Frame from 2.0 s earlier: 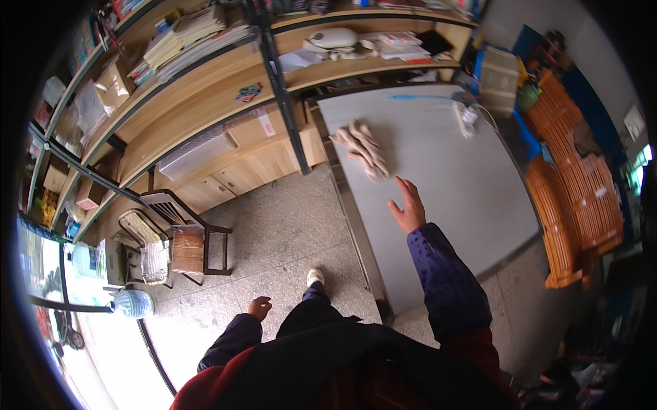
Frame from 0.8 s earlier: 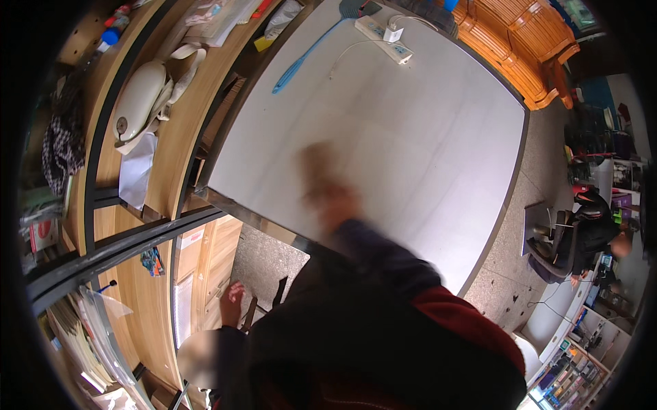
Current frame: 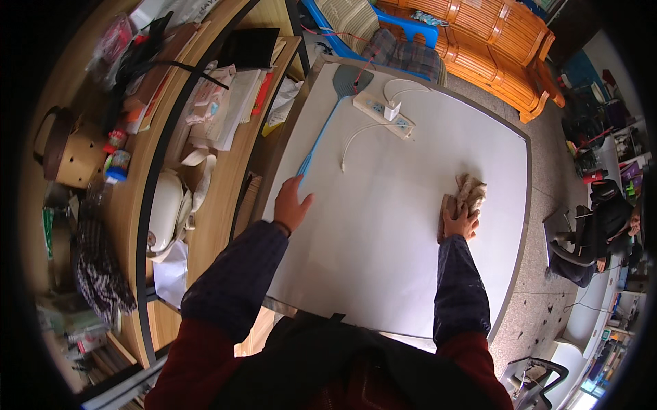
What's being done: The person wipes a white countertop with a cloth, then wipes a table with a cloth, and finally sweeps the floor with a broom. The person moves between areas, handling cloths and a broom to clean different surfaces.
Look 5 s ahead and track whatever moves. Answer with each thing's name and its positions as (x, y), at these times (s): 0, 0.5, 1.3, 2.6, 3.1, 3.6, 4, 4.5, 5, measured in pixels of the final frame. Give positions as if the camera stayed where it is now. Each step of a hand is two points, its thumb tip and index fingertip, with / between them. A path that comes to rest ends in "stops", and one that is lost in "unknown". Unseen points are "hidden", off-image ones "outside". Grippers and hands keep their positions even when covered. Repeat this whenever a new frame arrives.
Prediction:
beige cloth: (465, 200) (367, 143) (448, 196) (484, 317) (450, 275) (330, 324) (499, 344) (521, 341) (530, 295)
blue fly swatter: (331, 116) (322, 113) (312, 128) (297, 135) stops
left hand: (311, 196)/(302, 175) (298, 165)/(296, 149) (280, 191)/(280, 173) (297, 277)/(298, 253) (272, 338)/(262, 320) (261, 365)/(251, 350) (331, 356)/(331, 342) (454, 330)/(452, 306) (450, 338)/(452, 306)
right hand: (444, 212)/(463, 204) (361, 175)/(365, 160) (428, 214)/(431, 203) (461, 329)/(473, 323) (429, 277)/(440, 271) (337, 332)/(334, 325) (487, 337)/(502, 328) (512, 352)/(519, 336) (524, 302)/(525, 287)

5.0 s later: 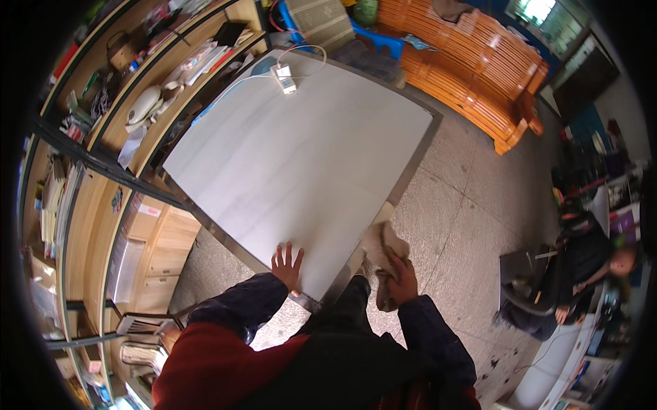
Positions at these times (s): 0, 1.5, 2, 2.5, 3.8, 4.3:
beige cloth: (385, 256) (321, 186) (431, 116) (494, 218) (579, 148) (577, 133)
left hand: (298, 296)/(300, 250) (336, 258)/(317, 250) (341, 236)/(326, 226) (365, 160)/(359, 146) (551, 124)/(551, 127) (579, 129)/(578, 131)
right hand: (394, 281)/(392, 257) (325, 184)/(317, 178) (429, 123)/(427, 115) (488, 219)/(489, 216) (584, 154)/(581, 148) (585, 139)/(581, 141)

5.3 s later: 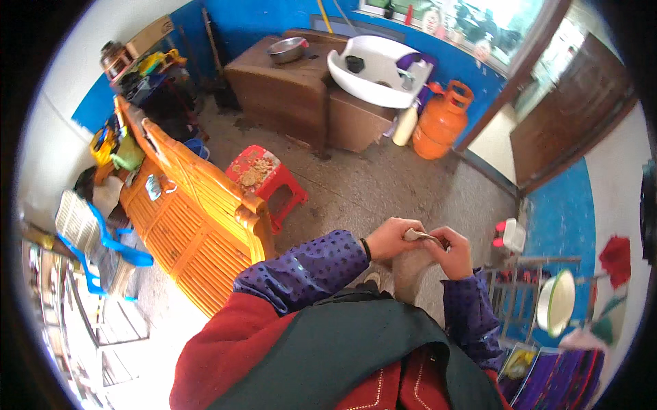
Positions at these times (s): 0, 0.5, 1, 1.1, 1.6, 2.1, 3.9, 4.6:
beige cloth: (412, 261) (365, 158) (327, 85) (317, 84) (268, 69) (237, 83) (146, 129) (133, 149)
left hand: (421, 247)/(422, 234) (350, 147)/(345, 150) (340, 98)/(325, 86) (323, 84)/(305, 72) (267, 69)/(266, 69) (235, 77)/(234, 80) (151, 129)/(138, 136) (123, 141)/(122, 147)
right hand: (421, 247)/(423, 238) (385, 163)/(381, 166) (332, 87)/(327, 87) (322, 87)/(319, 87) (285, 70)/(278, 65) (254, 86)/(249, 88) (184, 144)/(185, 146) (236, 95)/(236, 96)

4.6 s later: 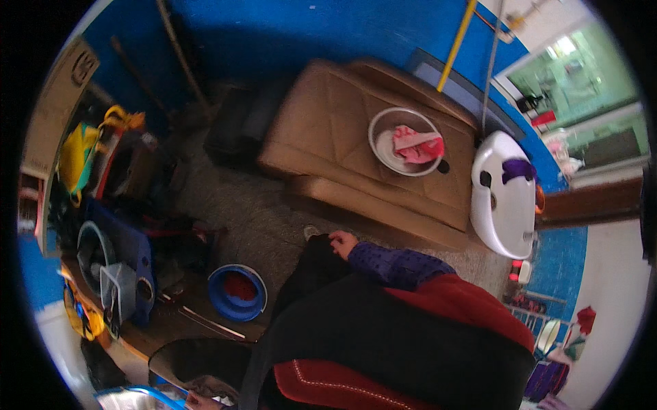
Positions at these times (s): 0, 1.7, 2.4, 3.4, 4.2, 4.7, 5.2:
steel basin: (404, 141) (488, 270) (511, 324) (524, 333) (518, 338) (532, 334) (532, 334)
pink and white towel: (415, 145) (495, 236) (558, 301) (556, 278) (540, 294) (541, 311) (562, 305)
left hand: (185, 390)/(187, 394) (539, 230)/(541, 230) (584, 298)/(582, 305) (568, 277)/(568, 275) (546, 288)/(543, 285) (542, 308)/(540, 306) (552, 302)/(552, 300)
right hand: (332, 241)/(328, 237) (460, 298)/(455, 300) (486, 336)/(484, 337) (510, 340)/(507, 340) (513, 339)/(510, 337) (542, 305)/(543, 298) (564, 300)/(562, 298)

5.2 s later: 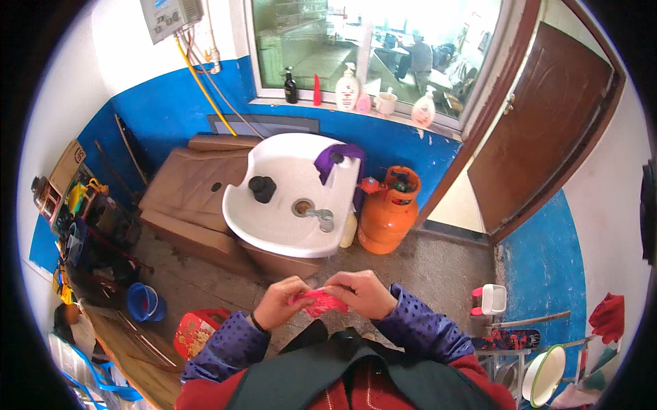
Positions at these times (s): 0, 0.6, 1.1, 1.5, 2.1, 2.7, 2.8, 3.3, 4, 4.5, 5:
pink and white towel: (323, 301) (209, 171) (189, 94) (181, 64) (197, 72) (212, 80) stops
left hand: (313, 301)/(310, 295) (181, 166)/(184, 162) (172, 75)/(167, 73) (195, 47)/(195, 43) unknown
right hand: (331, 290)/(331, 288) (229, 186)/(224, 179) (300, 169)/(298, 167) (348, 243)/(352, 244) (312, 254)/(315, 256) (352, 309)/(352, 306) (369, 313)/(369, 310) (427, 289)/(434, 290) (465, 293)/(461, 295) (417, 382)/(412, 381) (411, 380)/(406, 381)

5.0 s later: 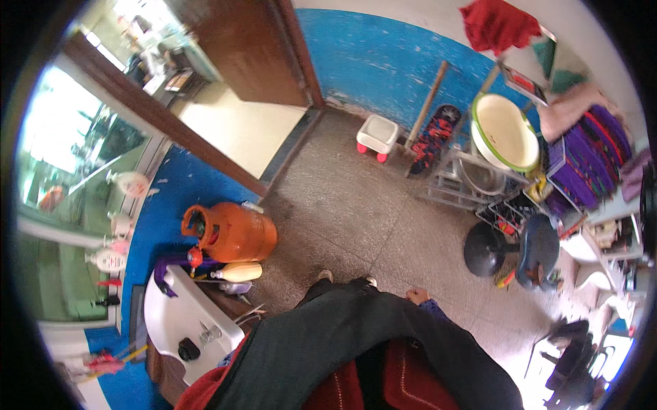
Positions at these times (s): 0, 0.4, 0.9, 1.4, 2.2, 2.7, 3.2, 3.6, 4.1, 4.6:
purple towel: (166, 275) (166, 275) (166, 275) (166, 275) (161, 276) (170, 404) (399, 408) outside (522, 391) (550, 383)
left hand: (266, 309)/(268, 314) (286, 336)/(291, 340) (288, 337)/(295, 340) (260, 363)/(267, 359) (276, 325)/(285, 310) (308, 365)/(315, 371) (422, 404)/(423, 407) outside (548, 359)/(551, 354) (573, 356)/(571, 356)
right hand: (408, 289)/(407, 292) (408, 277)/(409, 278) (381, 254)/(382, 254) (251, 246)/(254, 246) (146, 268)/(149, 268) (154, 402)/outside outside outside outside outside

